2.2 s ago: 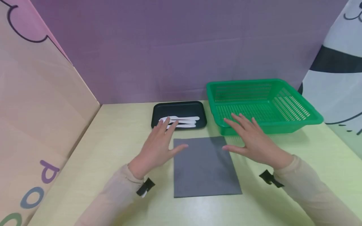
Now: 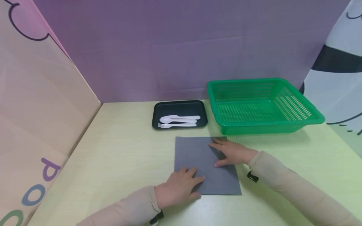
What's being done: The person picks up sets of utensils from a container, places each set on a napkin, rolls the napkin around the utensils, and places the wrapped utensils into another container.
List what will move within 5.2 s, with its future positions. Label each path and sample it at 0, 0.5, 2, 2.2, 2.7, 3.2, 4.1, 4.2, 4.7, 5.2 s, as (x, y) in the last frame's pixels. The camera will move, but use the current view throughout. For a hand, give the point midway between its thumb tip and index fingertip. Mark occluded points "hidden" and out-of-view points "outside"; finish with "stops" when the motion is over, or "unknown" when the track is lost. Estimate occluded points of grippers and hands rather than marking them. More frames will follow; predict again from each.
left hand: (205, 187) (204, 185) (197, 179) (194, 177) (188, 174) (189, 172) (187, 165) stops

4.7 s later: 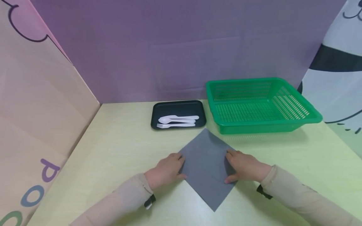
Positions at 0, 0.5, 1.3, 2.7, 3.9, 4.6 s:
right hand: (227, 169) (226, 169) (227, 168) (201, 142) (185, 126) (183, 125)

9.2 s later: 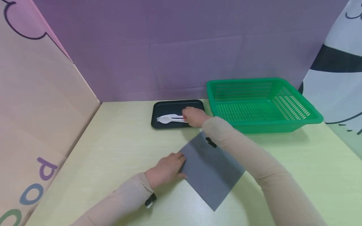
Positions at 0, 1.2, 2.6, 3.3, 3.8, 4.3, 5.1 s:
white plastic fork: (177, 121) (179, 120) (182, 123) (184, 123) (185, 124) (187, 126) (190, 128)
right hand: (186, 120) (189, 121) (194, 124) (197, 125) (197, 126) (197, 128) (199, 131)

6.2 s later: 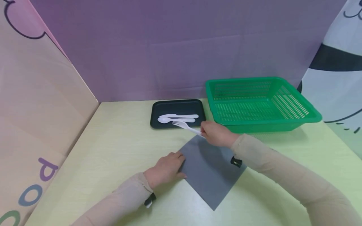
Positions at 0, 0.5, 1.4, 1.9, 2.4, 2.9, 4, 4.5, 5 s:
white plastic fork: (193, 130) (194, 132) (197, 135) (198, 138) (200, 140) (202, 142) (203, 144) stops
right hand: (202, 134) (203, 136) (205, 140) (206, 143) (206, 145) (206, 147) (207, 150) stops

